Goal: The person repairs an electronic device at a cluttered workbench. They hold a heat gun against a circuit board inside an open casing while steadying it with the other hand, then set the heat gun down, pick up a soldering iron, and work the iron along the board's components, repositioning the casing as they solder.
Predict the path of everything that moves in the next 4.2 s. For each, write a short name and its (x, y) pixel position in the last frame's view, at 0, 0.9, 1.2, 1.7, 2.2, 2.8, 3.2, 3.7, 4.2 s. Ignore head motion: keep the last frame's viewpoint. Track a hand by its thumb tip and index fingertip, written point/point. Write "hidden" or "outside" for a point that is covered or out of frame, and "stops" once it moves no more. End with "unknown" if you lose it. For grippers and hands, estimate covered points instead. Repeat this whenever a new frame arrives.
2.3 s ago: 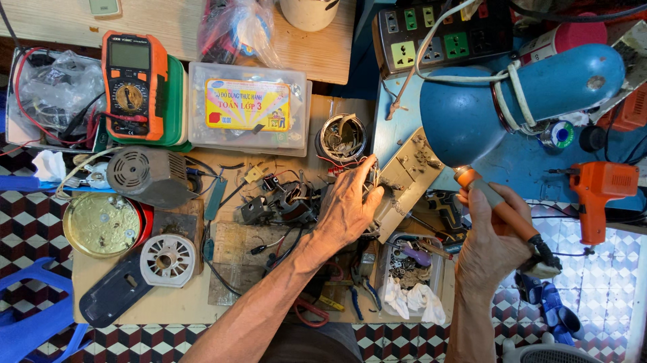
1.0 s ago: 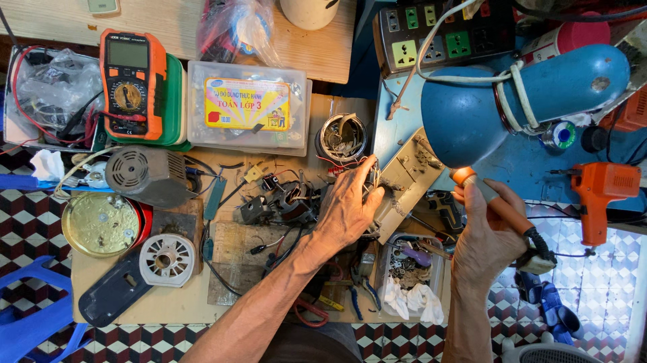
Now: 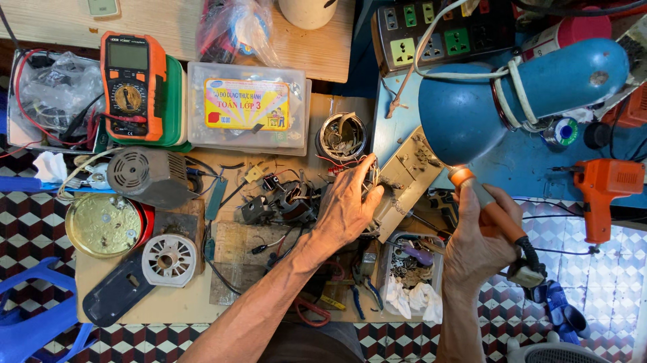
orange-handled soldering iron: (486, 200) (486, 199) (484, 196) (528, 202) (554, 173) (535, 187) (522, 161) (520, 147) (516, 154)
beige plastic device casing: (404, 182) (403, 182) (404, 182) (402, 185) (397, 166) (390, 149) (390, 149) (390, 150) (392, 158)
left hand: (378, 189)/(369, 155) (378, 188)/(369, 155) (378, 189)/(368, 155) (394, 193)/(371, 148) (384, 212)/(366, 139) (368, 187)/(374, 120) (370, 188)/(376, 118) (375, 188)/(371, 119) (369, 195)/(377, 128)
right hand: (467, 191)/(481, 188) (468, 191)/(482, 187) (465, 187)/(480, 183) (521, 201)/(534, 188) (542, 178)/(548, 158) (525, 191)/(537, 177) (511, 161)/(518, 146) (508, 151)/(511, 137) (510, 161)/(512, 144)

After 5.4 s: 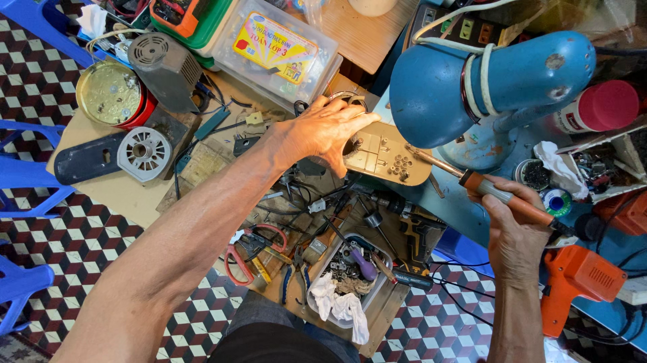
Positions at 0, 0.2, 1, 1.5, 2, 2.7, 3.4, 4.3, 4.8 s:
orange-handled soldering iron: (497, 195) (498, 193) (498, 195) (494, 195) (494, 209) (489, 205) (484, 218) (467, 216) (500, 214)
beige plastic device casing: (376, 151) (377, 151) (378, 151) (377, 151) (378, 157) (377, 159) (380, 168) (380, 168) (378, 155)
left hand: (338, 177)/(377, 117) (339, 176)/(377, 117) (339, 179)/(377, 117) (340, 178)/(377, 116) (344, 192)/(375, 120) (347, 197)/(374, 123) (360, 207)/(378, 129) (358, 205)/(378, 129) (343, 186)/(374, 119)
right hand: (486, 201)/(498, 187) (487, 199)/(498, 186) (489, 200)/(501, 186) (485, 200)/(497, 186) (484, 211)/(499, 197) (477, 209)/(494, 196) (471, 217)/(492, 208) (454, 216)/(472, 207) (485, 215)/(505, 204)

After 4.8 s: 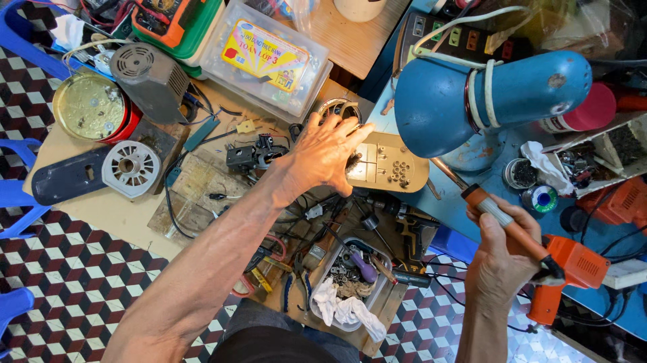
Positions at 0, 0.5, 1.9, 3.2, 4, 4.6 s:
orange-handled soldering iron: (497, 215) (496, 191) (512, 171) (524, 203) (457, 290) (448, 292)
beige plastic device casing: (376, 161) (377, 159) (374, 170) (375, 169) (352, 168) (355, 165)
left hand: (342, 193)/(370, 126) (342, 190)/(371, 123) (340, 205)/(368, 134) (341, 203)/(368, 133) (294, 185)/(358, 130) (297, 184)/(369, 135)
right hand: (483, 217)/(501, 206) (486, 198)/(498, 182) (517, 157)/(510, 161) (540, 191)/(530, 193) (465, 291)/(470, 292) (457, 295)/(455, 296)

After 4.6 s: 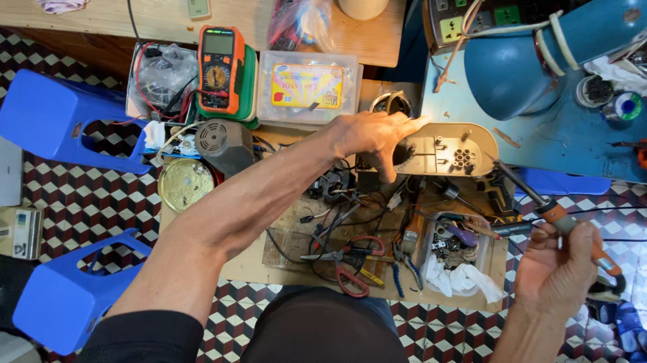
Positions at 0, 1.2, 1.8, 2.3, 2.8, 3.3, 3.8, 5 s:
orange-handled soldering iron: (568, 228) (569, 144) (569, 143) (574, 140) (573, 133) (585, 129) (588, 128) (582, 125)
beige plastic device casing: (433, 149) (420, 135) (424, 139) (425, 140) (425, 142) stops
left hand: (387, 185)/(434, 118) (379, 173)/(407, 104) (385, 179)/(409, 107) (388, 180)/(409, 107) (387, 182)/(410, 109) (385, 183)/(410, 110) (386, 187)/(410, 112) (388, 189)/(409, 113)
right hand: (580, 228)/(577, 230) (563, 130)/(558, 133) (562, 130)/(559, 133) (568, 128)/(565, 132) (562, 122)/(567, 123) (575, 117)/(576, 120) (577, 116)/(585, 118) (572, 117)/(584, 114)

